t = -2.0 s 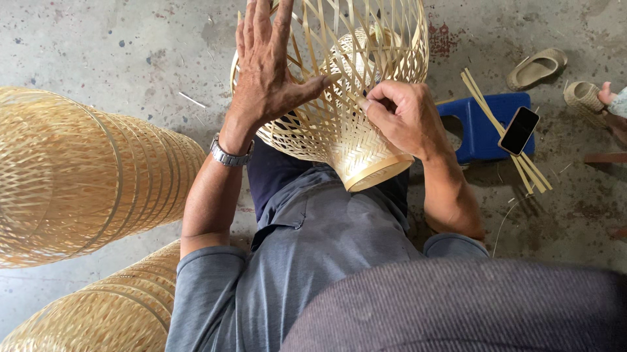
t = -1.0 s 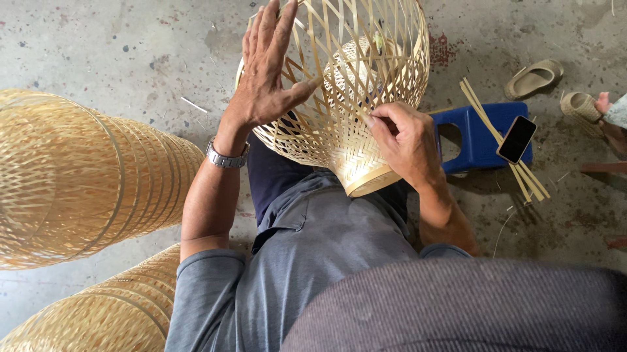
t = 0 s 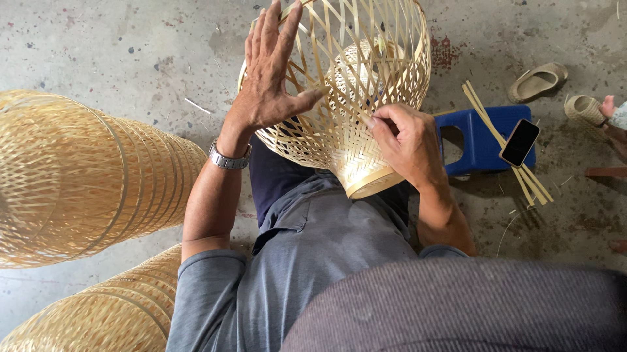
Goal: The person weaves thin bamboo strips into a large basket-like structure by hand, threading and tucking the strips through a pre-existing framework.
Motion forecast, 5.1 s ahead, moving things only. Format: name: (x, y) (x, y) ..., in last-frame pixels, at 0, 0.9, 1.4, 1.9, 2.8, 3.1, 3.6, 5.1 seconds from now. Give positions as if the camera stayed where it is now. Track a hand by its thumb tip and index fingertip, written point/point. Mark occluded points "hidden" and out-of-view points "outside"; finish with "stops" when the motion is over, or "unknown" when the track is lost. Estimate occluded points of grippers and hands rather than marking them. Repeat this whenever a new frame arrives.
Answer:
long thin bamboo strip: (367, 119) (362, 115) (362, 113) (364, 122) (442, 202) (440, 200) (409, 147) (421, 76)
left hand: (320, 94)/(295, 11) (325, 95)/(297, 12) (324, 97)/(302, 12) (325, 92)/(304, 17) (317, 87)/(299, 15) (324, 81)/(300, 4) (314, 26)/(322, 34) (280, 113)/(317, 99)
right hand: (369, 117)/(375, 116) (363, 113)/(369, 115) (362, 111)/(366, 116) (364, 118)/(369, 121) (358, 119)/(364, 117) (360, 121)/(365, 118) (396, 137)/(404, 132) (421, 126)/(427, 118)

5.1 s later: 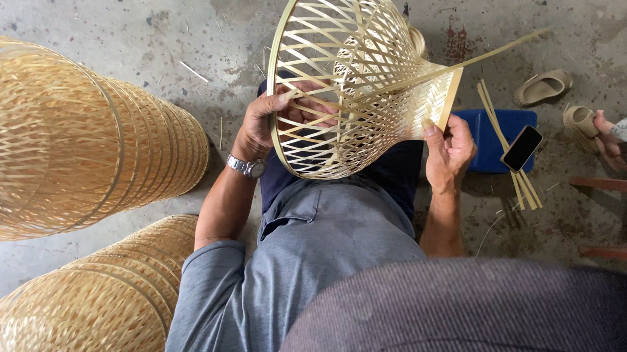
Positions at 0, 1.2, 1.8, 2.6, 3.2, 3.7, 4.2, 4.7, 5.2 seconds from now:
long thin bamboo strip: (441, 71) (448, 73) (448, 73) (443, 70) (438, 70) (435, 71) (435, 68) (427, 59) (440, 59)
left hand: (285, 98)/(324, 85) (295, 112)/(321, 69) (300, 117)/(325, 72) (300, 121)/(326, 75) (302, 129)/(329, 79) (301, 127)/(328, 78) (302, 128)/(328, 77) (301, 126)/(320, 74) (294, 122)/(321, 74)
right hand: (429, 123)/(436, 115) (427, 126)/(432, 120) (352, 136)/(365, 116) (345, 135)/(356, 117) (343, 132)/(358, 117) (342, 132)/(355, 118) (341, 133)/(354, 120) (345, 131)/(347, 110) (373, 107)/(382, 97)

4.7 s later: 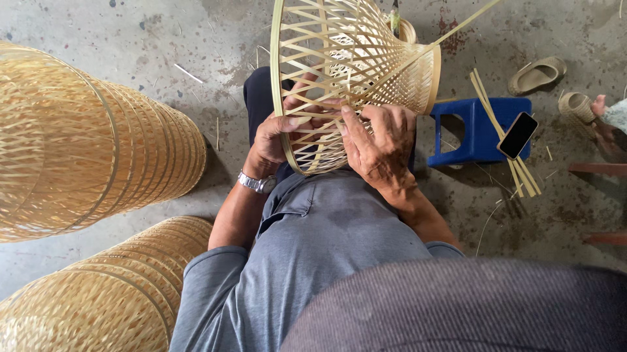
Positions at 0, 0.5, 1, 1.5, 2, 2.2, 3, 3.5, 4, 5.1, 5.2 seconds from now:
flared woven bamboo basket: (347, 78) (346, 77) (346, 84) (345, 88) (344, 89) (343, 88) (341, 85) (344, 86) (329, 90) (337, 96) (336, 96)
long thin bamboo strip: (421, 54) (434, 54) (455, 67) (469, 80) (479, 85) (465, 84) (462, 87) (461, 89) (505, 128) (332, 120) (332, 120)
left hand: (297, 124)/(315, 72) (289, 120)/(316, 73) (270, 112)/(313, 67) (268, 115)/(312, 75) (267, 119)/(311, 79) (267, 118)/(311, 79) (272, 123)/(310, 74) (275, 129)/(311, 71) (254, 95)/(303, 44) (269, 106)/(322, 63) (271, 107)/(322, 65)
right hand: (341, 129)/(343, 107) (368, 104)/(377, 94) (382, 109)/(391, 91) (388, 110)/(396, 100) (384, 114)/(387, 109) (381, 110)/(388, 107) (377, 110)/(387, 107) (378, 108)/(387, 107) (344, 99)/(333, 74) (332, 126)/(327, 112) (331, 126)/(330, 113)

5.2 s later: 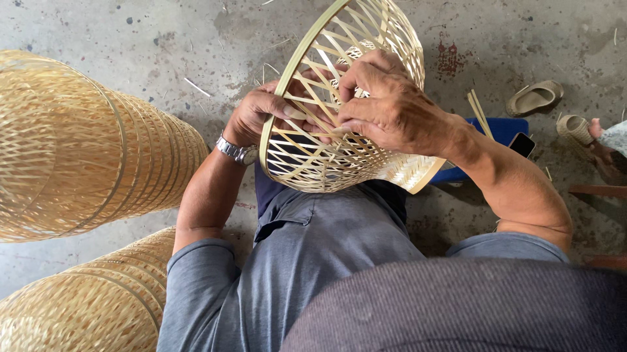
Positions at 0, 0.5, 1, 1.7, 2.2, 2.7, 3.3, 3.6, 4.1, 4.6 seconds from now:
flared woven bamboo basket: (348, 108) (352, 110) (345, 109) (329, 101) (336, 95) (344, 89) (346, 89) (345, 89) (345, 89) (340, 97)
long thin bamboo strip: (343, 130) (343, 130) (439, 140) (435, 118) (436, 110) (441, 112) (434, 116) (432, 116) (431, 116) (380, 117)
left hand: (286, 116)/(335, 79) (293, 112)/(330, 88) (278, 124)/(323, 82) (256, 116)/(289, 76) (251, 75)/(256, 56) (267, 69)/(268, 48) (271, 72)/(271, 49) (271, 72)/(270, 51) (272, 74)/(271, 50) (270, 21)/(281, 7)
right hand: (342, 136)/(342, 123) (332, 137)/(342, 127) (417, 81)/(434, 46) (415, 154)/(414, 142) (416, 148)/(421, 144) (359, 106)/(357, 96) (361, 100)/(355, 92) (362, 104)/(354, 91) (360, 105)/(353, 91) (373, 107)/(372, 90)

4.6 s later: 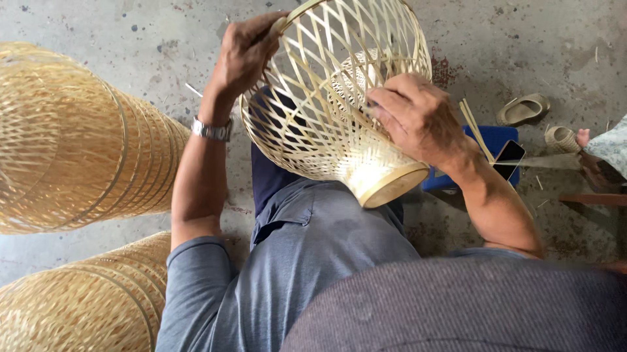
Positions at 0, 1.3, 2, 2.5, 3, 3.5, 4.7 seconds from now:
flared woven bamboo basket: (343, 103) (347, 93) (355, 107) (358, 109) (362, 107) (365, 101) (346, 90)
long thin bamboo strip: (382, 122) (412, 145) (397, 136) (404, 143) (410, 149) (416, 149) (398, 138)
left hand: (278, 28)/(289, 16) (289, 10)/(292, 1) (305, 34)/(316, 23) (313, 40)/(324, 28) (304, 41)/(332, 30) (303, 46)/(324, 44) (294, 67)/(323, 68)
right hand: (375, 112)/(374, 96) (367, 93)/(363, 63) (325, 60)/(324, 49) (336, 103)/(333, 64) (348, 98)/(336, 73) (349, 94)/(338, 71) (334, 94)/(321, 72)

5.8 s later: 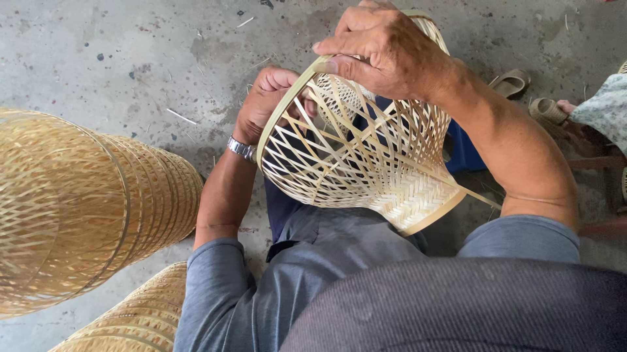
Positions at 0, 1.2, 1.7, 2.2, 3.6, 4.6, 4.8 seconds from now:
left hand: (300, 93)/(310, 96) (302, 86)/(314, 74) (307, 89)/(317, 75) (287, 78)/(311, 69) (293, 79)/(314, 73) (300, 80)/(315, 72) (298, 80)/(313, 72)
right hand: (330, 72)/(328, 52) (341, 96)/(333, 85) (343, 93)/(332, 81) (321, 116)/(327, 93) (323, 118)/(328, 95) (308, 110)/(317, 101) (301, 107)/(312, 94)

